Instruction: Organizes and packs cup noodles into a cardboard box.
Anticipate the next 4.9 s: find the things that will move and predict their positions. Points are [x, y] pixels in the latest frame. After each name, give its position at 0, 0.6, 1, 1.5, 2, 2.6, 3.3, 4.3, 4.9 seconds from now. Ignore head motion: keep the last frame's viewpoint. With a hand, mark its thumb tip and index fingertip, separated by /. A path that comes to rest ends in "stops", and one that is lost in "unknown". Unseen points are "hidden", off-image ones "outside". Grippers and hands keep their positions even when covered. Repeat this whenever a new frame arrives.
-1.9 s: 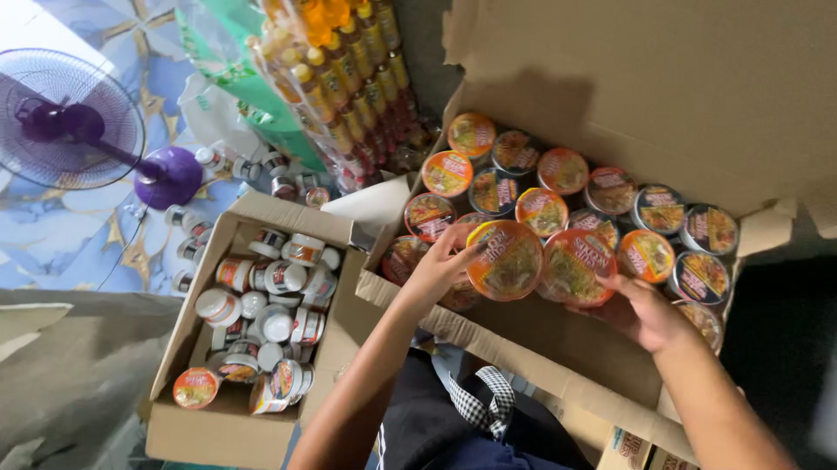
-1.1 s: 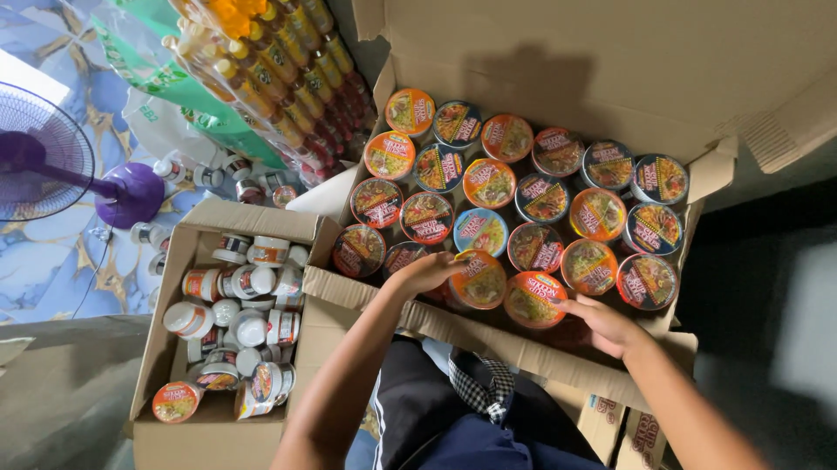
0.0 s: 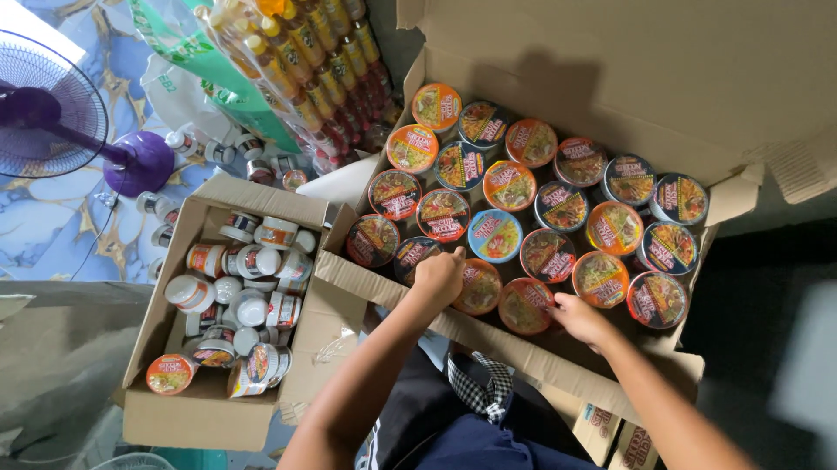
orange-lid noodle cup: [476, 286] [461, 295] stops
red-orange-lid noodle cup: [526, 305] [509, 312] stops
red-orange-lid noodle cup: [170, 373] [170, 373] [170, 373] [170, 373] [170, 373] [210, 392] [189, 373] [184, 312] [395, 284]
orange and white noodle cup: [190, 292] [190, 292] [190, 292] [190, 292] [190, 292] [208, 323] [184, 333] [171, 252] [465, 238]
left hand: [461, 262]/[457, 256] [314, 240]/[307, 225] [195, 333]/[182, 324] [179, 421]/[160, 426] [210, 407]/[154, 420] [216, 403]/[193, 413] [186, 381]/[172, 387] [154, 317]/[160, 286] [385, 271]/[386, 243]
right hand: [546, 308]/[543, 311] [457, 265]/[449, 257] [299, 301]/[288, 297] [207, 320]/[200, 314] [217, 318]/[198, 296] [220, 327]/[213, 299] [187, 304]/[190, 316] [190, 194]/[178, 247] [497, 227]/[473, 220]

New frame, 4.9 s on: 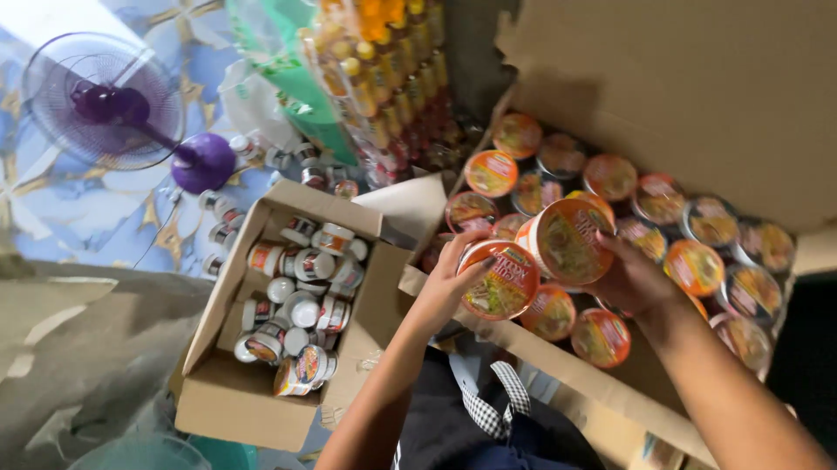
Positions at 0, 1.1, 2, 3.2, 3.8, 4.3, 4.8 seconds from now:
red-orange-lid noodle cup: [497, 279] [650, 364] [639, 356] [628, 349] stops
orange and white noodle cup: [569, 242] [704, 378] [683, 374] [674, 320] stops
brown paper liner sheet: [408, 209] [408, 209] [408, 209] [408, 209] [408, 209] [383, 205] [301, 125]
left hand: [490, 264]/[488, 239] [628, 347]/[639, 328] [602, 357]/[626, 329] [373, 207]/[364, 190] [375, 242]/[370, 228] [368, 244]/[360, 224] [351, 189]/[336, 172]
right hand: [601, 234]/[567, 227] [718, 378]/[712, 369] [670, 387]/[698, 365] [443, 184]/[438, 177] [440, 198]/[440, 196] [399, 212]/[401, 213] [327, 173]/[320, 156]

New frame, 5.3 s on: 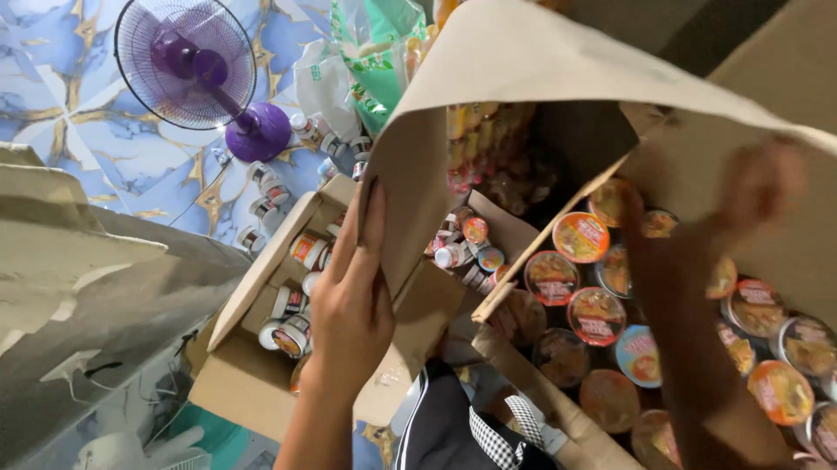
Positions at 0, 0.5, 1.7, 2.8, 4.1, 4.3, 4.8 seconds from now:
brown paper liner sheet: [536, 78] outside [726, 330] [639, 341] [659, 279] stops
left hand: [366, 273]/[379, 235] outside [563, 397]/[581, 393] [541, 406]/[584, 393] [568, 382]/[619, 355] [556, 383]/[579, 344] [370, 366]/[354, 338]

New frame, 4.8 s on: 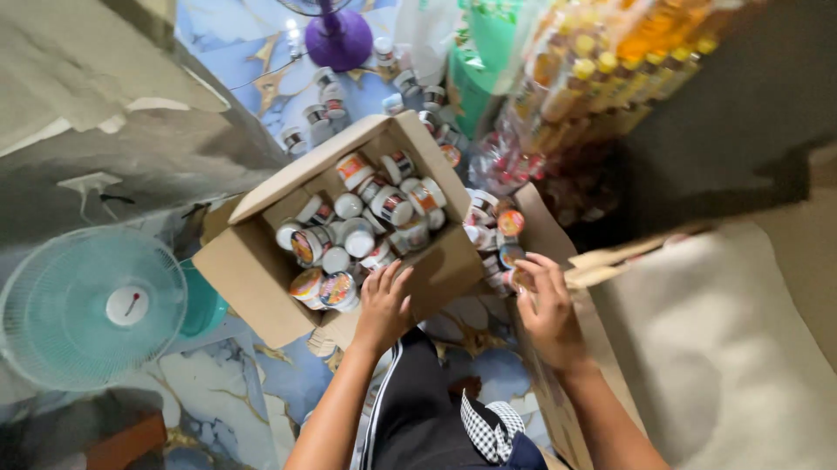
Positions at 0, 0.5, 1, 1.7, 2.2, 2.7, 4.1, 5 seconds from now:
dark-blue-lid noodle cup: [339, 290] [339, 290] [339, 285] [342, 281] [338, 272] [304, 237] [716, 352] [728, 307]
light-blue-lid noodle cup: [356, 236] [356, 236] [356, 236] [358, 237] [353, 233] [353, 218] [835, 464] [778, 377]
left hand: [408, 300]/[409, 268] [339, 304]/[326, 313] [346, 303]/[337, 316] [352, 298]/[355, 300] [348, 288]/[348, 290] [305, 254]/[327, 247] [688, 332]/[680, 325] [714, 300]/[713, 261]
right hand: [524, 288]/[521, 262] [423, 262]/[423, 240] [369, 245]/[374, 217] [371, 252]/[380, 237] [375, 242]/[382, 234] [377, 227]/[382, 220] outside/[801, 455] [735, 353]/[737, 343]

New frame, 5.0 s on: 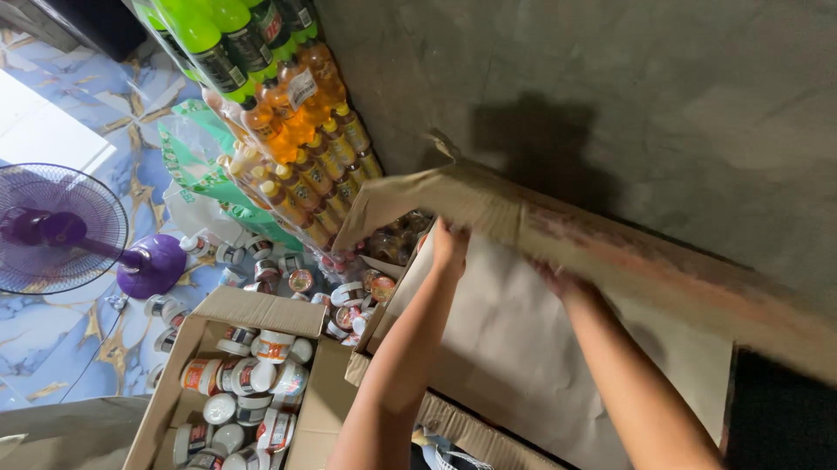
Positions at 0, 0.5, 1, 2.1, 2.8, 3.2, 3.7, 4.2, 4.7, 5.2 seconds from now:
dark-blue-lid noodle cup: [457, 242] [460, 222] stops
light-blue-lid noodle cup: [532, 254] [512, 239] stops
large cardboard box with lid: [562, 300] [559, 304] [544, 318] [570, 293] stops
left hand: [475, 231]/[454, 206] [489, 467]/[505, 415] outside outside/[486, 469] [425, 459]/[438, 441] [335, 410]/[330, 378] [248, 454]/[235, 441] [282, 406]/[271, 403] [293, 376]/[283, 379] [294, 388]/[299, 395]
right hand: [538, 242]/[537, 234] [586, 249]/[600, 218] [624, 203]/[669, 158] [471, 274]/[456, 236] [451, 281]/[443, 249] [399, 291]/[392, 273] [308, 354]/[292, 341] [331, 341]/[322, 317] [327, 334]/[329, 326] [299, 344]/[311, 338]

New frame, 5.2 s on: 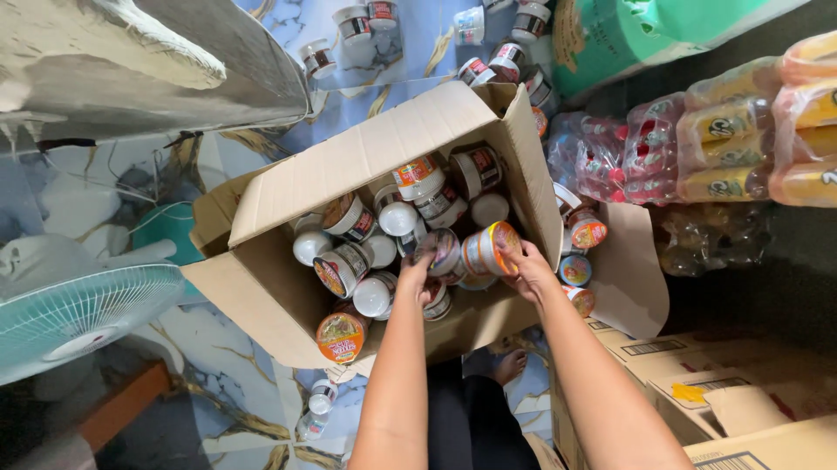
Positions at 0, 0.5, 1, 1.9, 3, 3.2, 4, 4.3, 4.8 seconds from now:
black-lid noodle cup: [439, 251] [437, 243] [446, 268] outside outside outside outside outside outside
orange-lid noodle cup: [492, 249] [493, 261] [516, 286] outside outside outside outside outside outside
left hand: [436, 250]/[425, 248] [427, 246]/[411, 225] [429, 267]/[412, 221] outside outside outside outside outside outside
right hand: [503, 240]/[507, 236] [492, 254]/[514, 237] [511, 267]/[503, 234] outside outside outside outside outside outside

